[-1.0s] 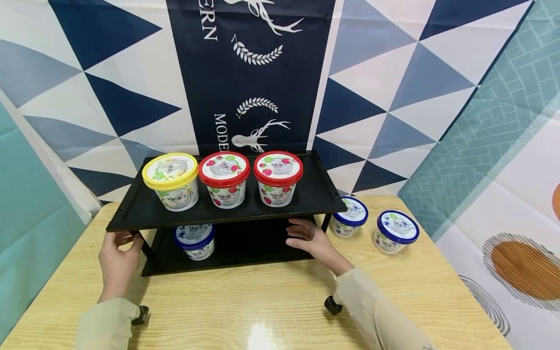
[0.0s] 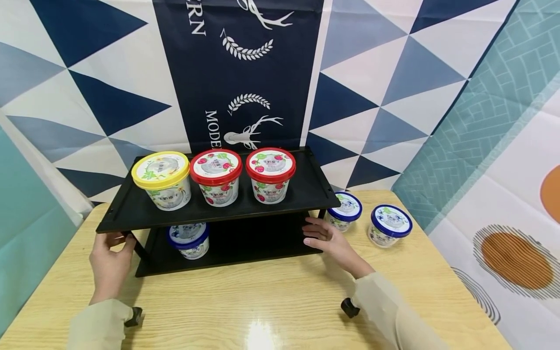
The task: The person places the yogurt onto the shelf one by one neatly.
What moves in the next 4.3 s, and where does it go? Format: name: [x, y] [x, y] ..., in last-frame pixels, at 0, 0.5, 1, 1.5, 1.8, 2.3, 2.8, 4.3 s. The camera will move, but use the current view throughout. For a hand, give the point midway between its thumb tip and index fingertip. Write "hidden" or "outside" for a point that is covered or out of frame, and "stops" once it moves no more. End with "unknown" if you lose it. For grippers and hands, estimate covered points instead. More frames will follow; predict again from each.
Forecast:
right hand: [315, 229] [329, 230] [344, 232] [359, 235] [368, 235] [394, 240] [418, 244] [415, 235]

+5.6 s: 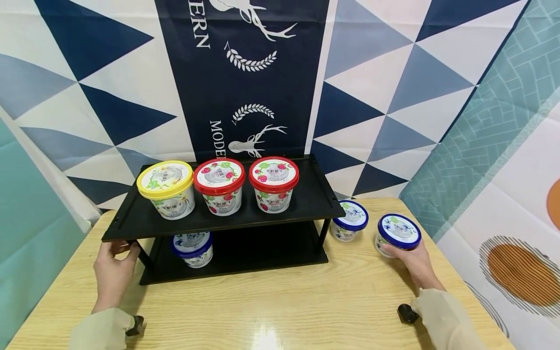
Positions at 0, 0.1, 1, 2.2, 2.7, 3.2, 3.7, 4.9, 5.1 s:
blue-lidded yogurt cup: [397, 235] [397, 236] [397, 235] [393, 241] [387, 240] [381, 242] [377, 244] [360, 245] [358, 246]
right hand: [405, 235] [405, 234] [404, 233] [400, 239] [393, 240] [388, 242] [384, 245] [369, 248] [367, 248]

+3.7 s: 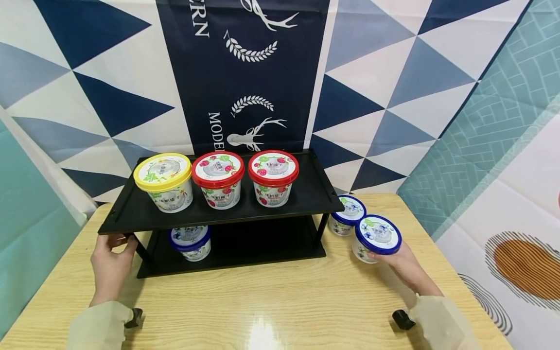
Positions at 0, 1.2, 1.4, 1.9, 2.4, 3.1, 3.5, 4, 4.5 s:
blue-lidded yogurt cup: [376, 239] [359, 241] [357, 242] [352, 240] [347, 241] [341, 242] [339, 243] [332, 243] [323, 242]
right hand: [383, 241] [367, 243] [365, 244] [360, 243] [355, 242] [348, 241] [347, 242] [340, 242] [331, 242]

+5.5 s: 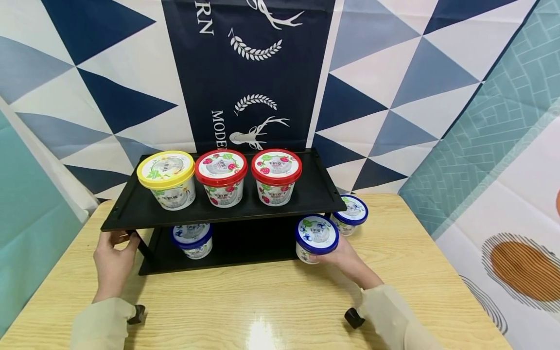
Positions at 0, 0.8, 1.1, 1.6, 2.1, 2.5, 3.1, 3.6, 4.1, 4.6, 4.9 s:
blue-lidded yogurt cup: [315, 239] [307, 238] [304, 237] [296, 237] [291, 235] [287, 235] [281, 235] [276, 234] [270, 235] [265, 235] [263, 235]
right hand: [324, 239] [315, 236] [312, 236] [305, 234] [299, 232] [295, 232] [289, 230] [284, 229] [279, 230] [274, 230] [272, 231]

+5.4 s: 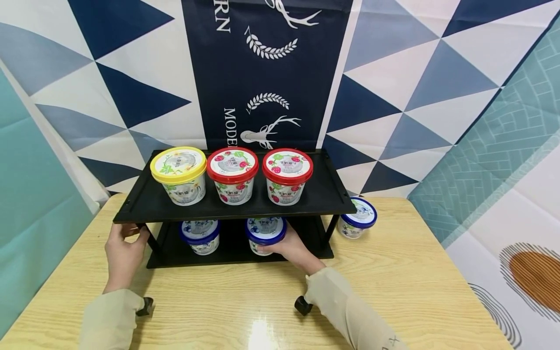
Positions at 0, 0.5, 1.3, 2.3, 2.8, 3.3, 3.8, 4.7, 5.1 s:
blue-lidded yogurt cup: [265, 233] [263, 233] [258, 234] [254, 233] [250, 233] [246, 233] stops
right hand: [274, 229] [273, 230] [269, 229] [264, 228] [261, 228] [256, 228] [252, 229] stops

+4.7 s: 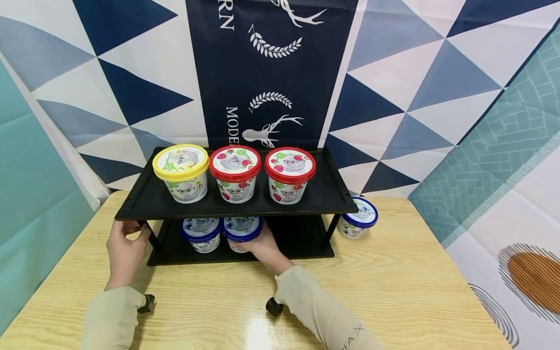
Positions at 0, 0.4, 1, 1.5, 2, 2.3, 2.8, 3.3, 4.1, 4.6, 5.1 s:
right hand: [252, 227] [253, 228] [253, 227] [255, 230] [254, 229] [254, 229] [253, 230] [257, 229] [284, 230] [297, 233] [311, 236]

